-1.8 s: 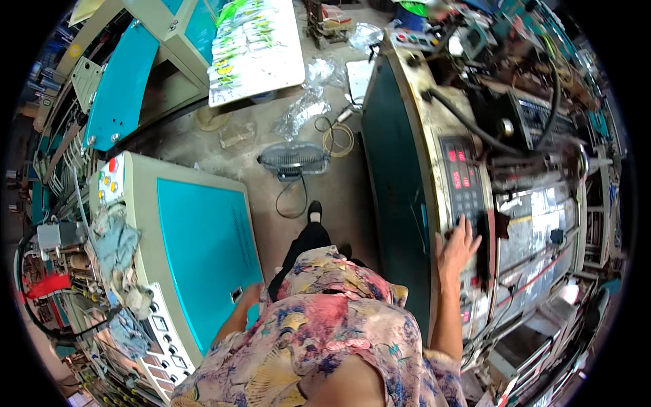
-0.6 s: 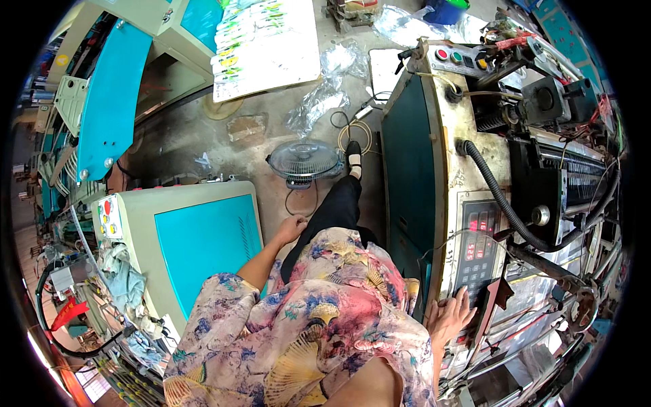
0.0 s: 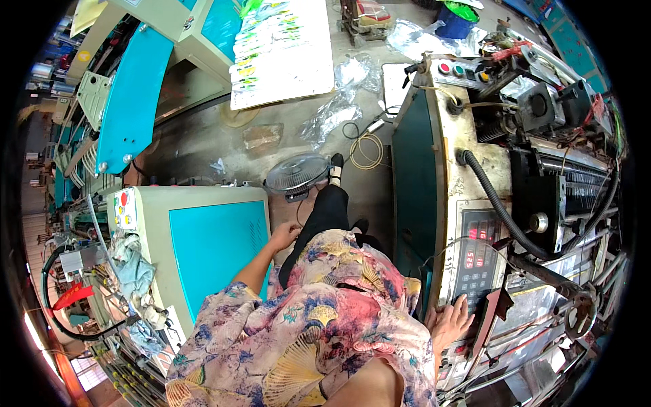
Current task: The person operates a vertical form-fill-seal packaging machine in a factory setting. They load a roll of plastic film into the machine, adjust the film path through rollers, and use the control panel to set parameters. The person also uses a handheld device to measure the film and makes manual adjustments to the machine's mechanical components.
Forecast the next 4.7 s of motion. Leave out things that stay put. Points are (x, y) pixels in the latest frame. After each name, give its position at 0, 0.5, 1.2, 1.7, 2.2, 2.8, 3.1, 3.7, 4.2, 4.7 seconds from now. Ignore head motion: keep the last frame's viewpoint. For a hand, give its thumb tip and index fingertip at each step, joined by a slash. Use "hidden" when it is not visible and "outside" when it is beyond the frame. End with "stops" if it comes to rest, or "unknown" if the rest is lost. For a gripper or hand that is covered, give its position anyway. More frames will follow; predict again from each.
left hand: (299, 231)/(299, 229) (294, 253)/(294, 253) (274, 248)/(273, 244) (282, 228)/(283, 222) (326, 186)/(328, 184) (327, 158)/(329, 158) (323, 154)/(323, 155) (338, 156)/(337, 154) (366, 147)/(365, 145) (403, 193)/(415, 195)
right hand: (436, 311)/(443, 313) (438, 312)/(444, 314) (434, 311)/(441, 315) (431, 314)/(440, 315) (433, 312)/(439, 312) (433, 304)/(437, 302) (430, 303)/(436, 300) (427, 298)/(435, 294) (426, 295)/(433, 293) (427, 301)/(437, 297)

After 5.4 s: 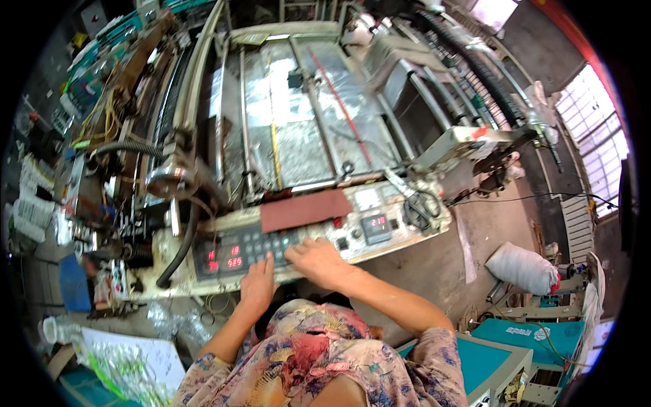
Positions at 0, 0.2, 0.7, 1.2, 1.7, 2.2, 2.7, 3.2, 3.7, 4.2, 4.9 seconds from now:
left hand: (275, 286)/(268, 255) (272, 289)/(264, 259) (260, 288)/(256, 271) (259, 287)/(256, 268) (268, 304)/(261, 284) (267, 300)/(262, 274) (281, 297)/(259, 272) (264, 291)/(264, 262) (267, 295)/(257, 266) (268, 290)/(258, 263) (266, 297)/(257, 266)
right hand: (299, 262)/(298, 257) (384, 145)/(384, 136) (405, 69)/(397, 82) (406, 76)/(402, 84) (387, 36)/(391, 30) (366, 41)/(367, 35) (364, 46)/(366, 30) (429, 79)/(429, 73) (445, 127)/(446, 129) (447, 121)/(446, 126) (451, 125)/(447, 127)

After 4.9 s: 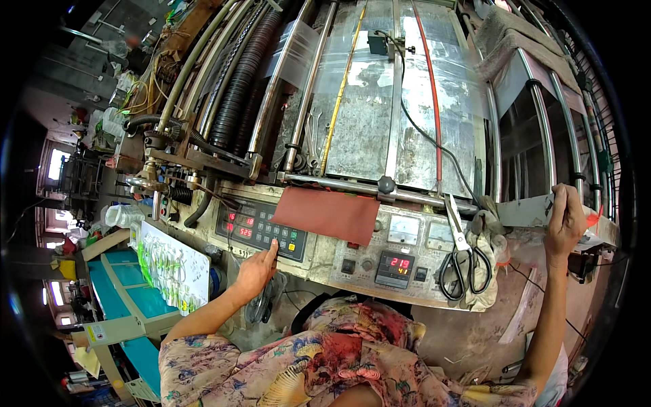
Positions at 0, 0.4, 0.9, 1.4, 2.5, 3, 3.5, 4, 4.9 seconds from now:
left hand: (273, 271)/(274, 241) (272, 272)/(274, 242) (270, 273)/(272, 244) (276, 269)/(276, 242) (282, 262)/(283, 238) stops
right hand: (563, 191)/(557, 190) (566, 194)/(560, 192) (565, 195)/(558, 195) (563, 191)/(557, 195) (564, 179)/(561, 188) stops

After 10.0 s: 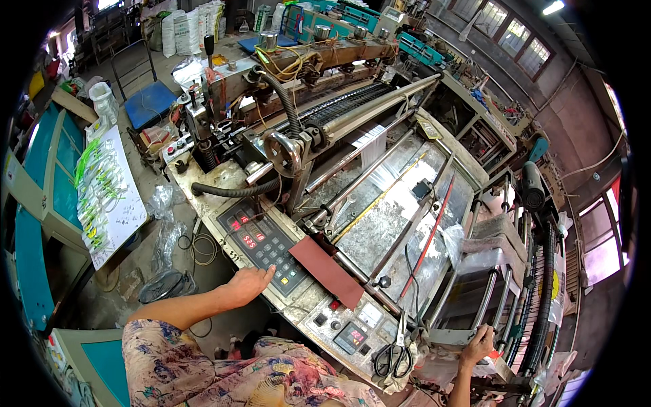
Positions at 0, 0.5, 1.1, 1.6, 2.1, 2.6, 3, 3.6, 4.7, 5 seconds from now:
left hand: (255, 285)/(272, 266) (254, 285)/(272, 266) (251, 284)/(269, 266) (248, 285)/(268, 267) (252, 284)/(269, 266) (250, 284)/(269, 266) (253, 282)/(271, 264) (269, 286)/(278, 272) (194, 66)/(199, 66) (248, 90)/(254, 87)
right hand: (487, 326)/(482, 330) (487, 326)/(482, 330) (486, 326)/(481, 331) (486, 327)/(481, 330) (486, 327)/(481, 330) (486, 327)/(481, 329) (480, 331)/(479, 326) (271, 297)/(284, 268) (273, 313)/(291, 286) (274, 320)/(295, 296)

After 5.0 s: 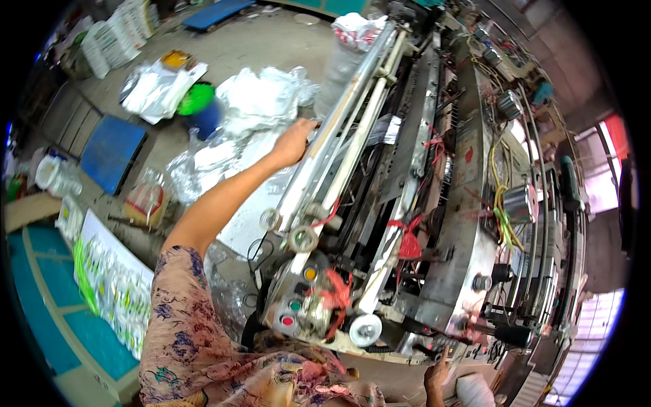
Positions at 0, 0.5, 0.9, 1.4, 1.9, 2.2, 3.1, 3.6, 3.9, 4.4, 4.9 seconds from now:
clear plastic film: (387, 130) (386, 130) (381, 132) (282, 120) (270, 119) (259, 135) (265, 91) (266, 81) (269, 73) (250, 139) (498, 226)
left hand: (315, 140)/(316, 127) (362, 148)/(363, 148) (343, 129)/(347, 135) (237, 113)/(234, 114) (217, 109)/(212, 110) (211, 121)/(210, 126) (171, 61)/(183, 66) (155, 28)/(160, 28) (167, 4)/outside (209, 75)/(214, 64) (182, 310)/(170, 305)
right hand: (435, 369)/(447, 350) (423, 393)/(440, 376) (419, 386)/(439, 370) (426, 367)/(434, 364) (422, 371)/(431, 370) (425, 375)/(428, 374) (429, 362)/(432, 359) (425, 366)/(443, 350) (423, 364)/(440, 348) (421, 372)/(439, 353) (424, 365)/(441, 344)

